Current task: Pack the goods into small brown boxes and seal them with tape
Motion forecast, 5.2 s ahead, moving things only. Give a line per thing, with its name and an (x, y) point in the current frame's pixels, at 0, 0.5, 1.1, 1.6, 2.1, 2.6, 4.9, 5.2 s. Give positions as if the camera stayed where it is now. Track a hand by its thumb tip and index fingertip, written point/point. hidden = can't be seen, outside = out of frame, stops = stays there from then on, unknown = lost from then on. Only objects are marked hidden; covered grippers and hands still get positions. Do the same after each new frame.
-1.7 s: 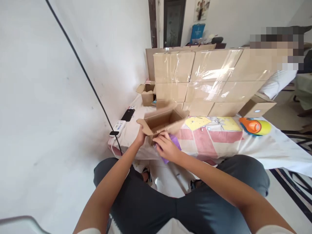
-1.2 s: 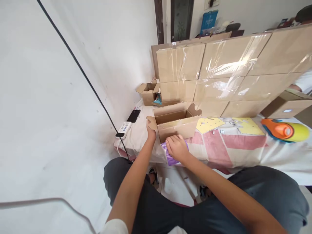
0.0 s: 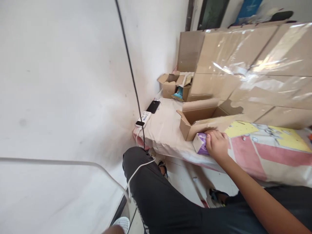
purple tissue pack: (202, 144) (205, 145) (208, 149) (205, 146) (206, 147) (206, 148) (239, 98) (210, 118)
right hand: (207, 135)/(204, 135) (208, 137)/(205, 137) (212, 143)/(208, 141) (209, 137)/(205, 138) (209, 139)/(206, 139) (210, 141)/(205, 140) (249, 94)/(235, 84) (204, 111)/(202, 113)

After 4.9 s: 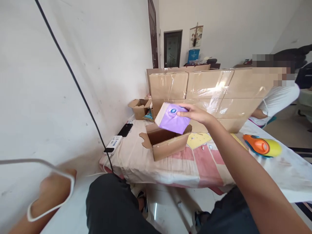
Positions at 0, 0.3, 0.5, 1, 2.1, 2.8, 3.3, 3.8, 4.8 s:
small brown cardboard box: (167, 141) (167, 141) (167, 141) (168, 138) (182, 152) (186, 151) stops
purple tissue pack: (173, 118) (165, 135) (164, 136) (170, 136) (170, 136) hidden hidden hidden hidden
orange tape dispenser with yellow tape roll: (262, 146) (262, 146) (262, 146) (262, 146) (262, 146) (262, 146) (261, 144) (272, 156) (255, 162)
right hand: (176, 115)/(171, 107) (159, 129)/(160, 131) (158, 133)/(159, 134) (183, 128)/(183, 122) (203, 148)/(204, 134) (243, 137)/(244, 131) (265, 147)/(279, 141) (293, 162)/(300, 156) (270, 158)/(268, 158)

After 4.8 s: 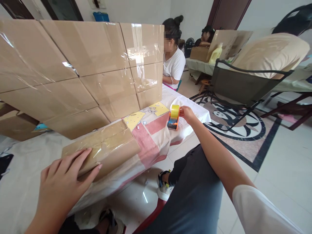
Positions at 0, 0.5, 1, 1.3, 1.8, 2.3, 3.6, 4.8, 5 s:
small brown cardboard box: (101, 150) (93, 151) (83, 153) (83, 153) (83, 153) (83, 153) (83, 153) (82, 151) (92, 146)
orange tape dispenser with yellow tape roll: (174, 116) (170, 119) (145, 153) (132, 156) (133, 157) (138, 141) (166, 124) (163, 122) (163, 122)
right hand: (179, 109)/(178, 110) (165, 111)/(165, 115) (144, 132)/(143, 139) (131, 146)/(129, 154) (135, 151)/(141, 159) (136, 128)/(138, 135) (164, 116)/(172, 113) (67, 138)/(80, 138) (80, 134)/(86, 131)

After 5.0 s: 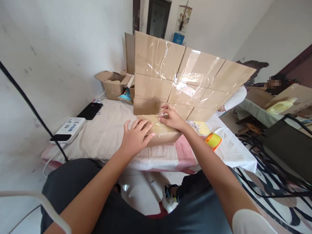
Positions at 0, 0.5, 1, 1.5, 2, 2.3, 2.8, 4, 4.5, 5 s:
left hand: (152, 133)/(153, 125) (162, 135)/(166, 130) (160, 141)/(167, 134) (157, 140)/(165, 131) (153, 140)/(159, 133) (154, 141)/(161, 133) (153, 142)/(161, 133) (155, 141)/(162, 133) (156, 142)/(164, 133) (158, 141)/(163, 133)
right hand: (159, 118)/(162, 118) (165, 113)/(170, 104) (207, 124)/(206, 124) (186, 131)/(185, 131) (176, 142)/(176, 141) (177, 139)/(178, 138) (176, 143)/(174, 138) (177, 146)/(175, 141) (177, 140)/(175, 139) (179, 140)/(178, 141)

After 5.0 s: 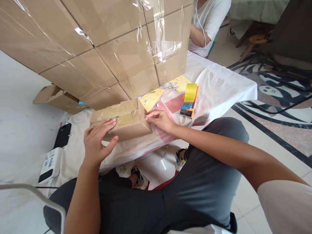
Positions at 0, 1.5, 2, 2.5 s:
small brown cardboard box: (121, 121) (120, 123) (110, 128) (144, 67)
right hand: (144, 119)/(146, 120) (143, 119)/(145, 118) (138, 128)/(137, 122) (230, 68)/(206, 57)

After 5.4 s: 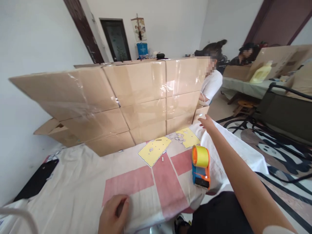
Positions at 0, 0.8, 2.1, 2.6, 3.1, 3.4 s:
small brown cardboard box: (58, 133) (58, 133) outside (60, 194) (130, 184) (123, 199)
colorful blue-edged snack bag: (83, 139) (83, 139) (2, 158) (148, 147) (138, 172) (128, 187)
left hand: (128, 201)/(128, 201) (30, 150)/(30, 147) outside outside/(29, 204) (100, 185)/(106, 180) (71, 203)/(95, 180)

